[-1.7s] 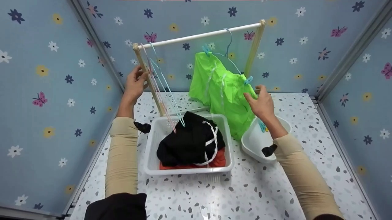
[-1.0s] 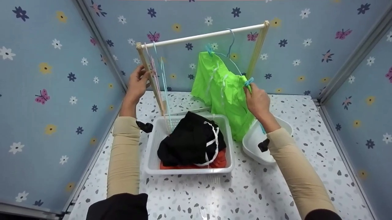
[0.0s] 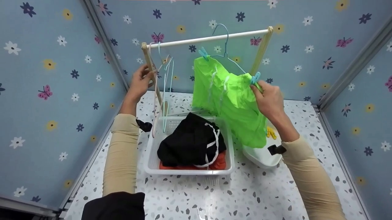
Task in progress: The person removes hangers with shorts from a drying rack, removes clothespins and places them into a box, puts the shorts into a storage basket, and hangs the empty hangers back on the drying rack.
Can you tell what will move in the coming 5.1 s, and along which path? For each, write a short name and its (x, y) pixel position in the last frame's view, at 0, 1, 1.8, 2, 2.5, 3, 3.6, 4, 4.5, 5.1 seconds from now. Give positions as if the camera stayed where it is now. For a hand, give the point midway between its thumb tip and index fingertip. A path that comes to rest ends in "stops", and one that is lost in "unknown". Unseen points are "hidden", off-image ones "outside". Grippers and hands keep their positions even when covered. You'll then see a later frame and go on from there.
neon green shorts: (230, 100) (230, 111) (212, 125) (207, 127) (198, 135) (196, 140) (196, 144) stops
blue wire hanger: (225, 59) (224, 64) (204, 84) (199, 92) (199, 102) (199, 111) (199, 114) (198, 116) stops
blue clothespin: (255, 79) (276, 85) (256, 101) (248, 105) (239, 110) (233, 117) (230, 126) (230, 128) (235, 127) (252, 125)
blue clothespin: (203, 54) (187, 59) (164, 81) (159, 89) (159, 104) (161, 112) (164, 117) (164, 119) (166, 122) (168, 123)
left hand: (149, 66) (148, 69) (145, 86) (146, 95) (143, 110) (143, 118) (145, 124) (146, 126) (148, 129) (148, 129)
right hand: (249, 87) (265, 97) (245, 110) (240, 113) (230, 115) (227, 115) (227, 122) (228, 124) (237, 121) (251, 119)

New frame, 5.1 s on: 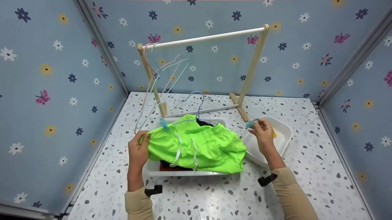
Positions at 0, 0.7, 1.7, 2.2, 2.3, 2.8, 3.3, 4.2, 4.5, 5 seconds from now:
neon green shorts: (196, 145) (196, 145) (196, 145) (197, 145) (198, 145) (200, 144) (200, 144) (201, 145) (201, 145) (204, 145)
blue wire hanger: (197, 119) (197, 119) (197, 119) (197, 119) (204, 120) (213, 122) (216, 124) (235, 129) (235, 128) (235, 122)
blue clothespin: (251, 124) (265, 116) (266, 125) (264, 128) stops
blue clothespin: (164, 124) (164, 124) (164, 124) (164, 124) (172, 124) (180, 124) (191, 128) (206, 132) (206, 130) (216, 125)
left hand: (146, 131) (146, 133) (148, 132) (150, 132) (152, 132) (158, 130) (168, 130) (182, 135) stops
right hand: (250, 118) (261, 111) (264, 115) (260, 102) (257, 99) (240, 99) (203, 120) (200, 128) (203, 125) (217, 118)

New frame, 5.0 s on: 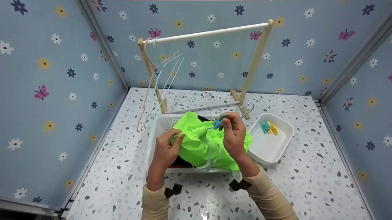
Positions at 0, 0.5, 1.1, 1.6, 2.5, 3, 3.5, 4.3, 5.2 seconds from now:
blue wire hanger: (236, 120) (230, 120) (224, 121) (224, 121) (224, 121) (224, 121) (224, 121) (224, 121) (220, 121)
blue clothespin: (218, 123) (230, 119) (254, 114) (264, 113) (268, 117) (267, 122) stops
left hand: (180, 133) (177, 131) (172, 132) (170, 131) (171, 131) (171, 131) (170, 131) (170, 131) (168, 134)
right hand: (219, 116) (227, 113) (248, 112) (259, 109) (265, 113) (264, 116) (266, 115) (262, 104) (232, 126)

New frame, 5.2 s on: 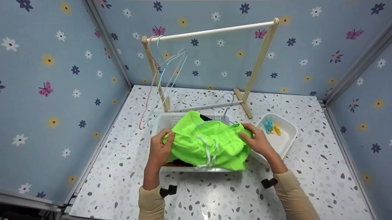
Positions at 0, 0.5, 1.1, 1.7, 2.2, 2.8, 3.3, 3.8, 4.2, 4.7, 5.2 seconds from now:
neon green shorts: (208, 142) (208, 143) (203, 144) (198, 147) (204, 146) stops
blue wire hanger: (223, 121) (217, 121) (196, 125) (187, 128) (183, 126) (182, 122) (185, 121) (191, 123) (197, 125) (205, 123) (223, 120)
left hand: (170, 132) (175, 136) (175, 132) (167, 134) (164, 133) (162, 129) (164, 129) (170, 129) (175, 127) (181, 123) (181, 124)
right hand: (235, 126) (233, 125) (216, 123) (208, 124) (226, 120) (238, 122) (235, 126) (238, 118) (234, 122) (245, 124) (263, 125)

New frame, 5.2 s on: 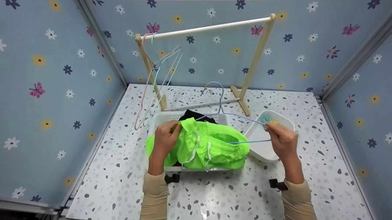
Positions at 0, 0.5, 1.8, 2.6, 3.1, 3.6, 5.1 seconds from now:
blue wire hanger: (221, 119) (233, 119) (241, 113) (232, 103) (223, 87) (211, 70) (179, 79)
left hand: (177, 123) (176, 122) (151, 129) (122, 72) (133, 52) (143, 55) (144, 57)
right hand: (261, 122) (273, 123) (282, 126) (275, 127) (250, 121) (224, 105) (183, 112)

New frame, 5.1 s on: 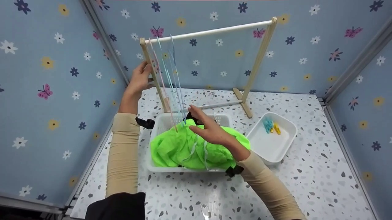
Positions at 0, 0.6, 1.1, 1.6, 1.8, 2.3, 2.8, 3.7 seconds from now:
left hand: (148, 59) (146, 62) (143, 92) (158, 130) (167, 135) (179, 143) stops
right hand: (185, 113) (202, 122) (227, 129) (235, 138) (233, 138) (225, 138) (201, 135) (206, 136)

